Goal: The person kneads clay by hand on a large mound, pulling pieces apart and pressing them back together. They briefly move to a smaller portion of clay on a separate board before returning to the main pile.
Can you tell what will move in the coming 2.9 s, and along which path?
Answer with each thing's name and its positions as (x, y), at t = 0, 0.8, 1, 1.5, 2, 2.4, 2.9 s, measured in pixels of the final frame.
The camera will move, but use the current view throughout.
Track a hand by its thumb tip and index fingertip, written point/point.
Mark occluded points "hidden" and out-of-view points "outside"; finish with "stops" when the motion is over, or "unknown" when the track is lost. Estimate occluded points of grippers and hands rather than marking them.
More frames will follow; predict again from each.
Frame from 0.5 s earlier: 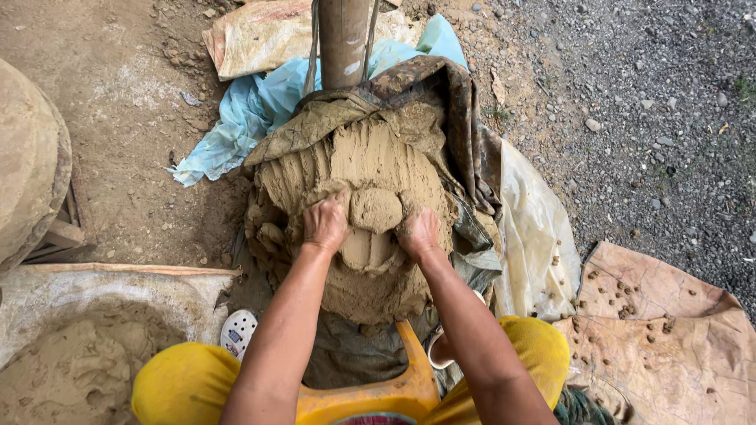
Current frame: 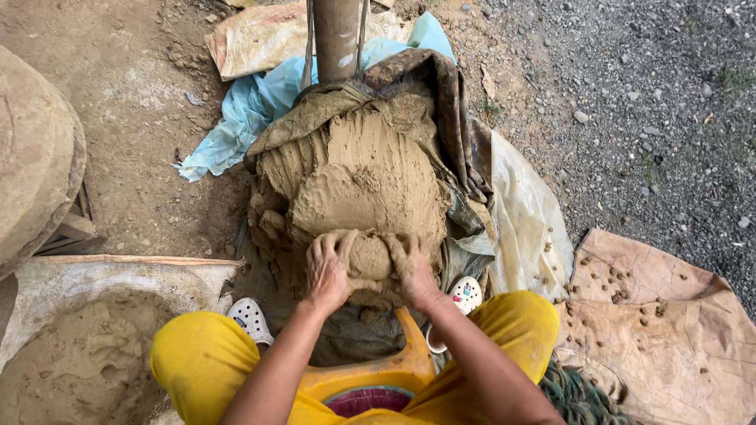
lump of brown clay: (366, 242) (369, 201) (363, 230) (361, 210) (366, 204) (362, 235) (361, 209)
left hand: (368, 283)/(348, 226) (348, 216)/(346, 184) (369, 263)/(341, 207) (338, 224)/(339, 199) (345, 223)/(339, 194) (355, 269)/(346, 231) (344, 210)/(345, 200)
right hand: (383, 282)/(388, 234) (391, 224)/(401, 192) (373, 267)/(391, 218) (393, 230)/(385, 201) (386, 227)/(398, 189) (380, 269)/(376, 234) (401, 223)/(393, 192)

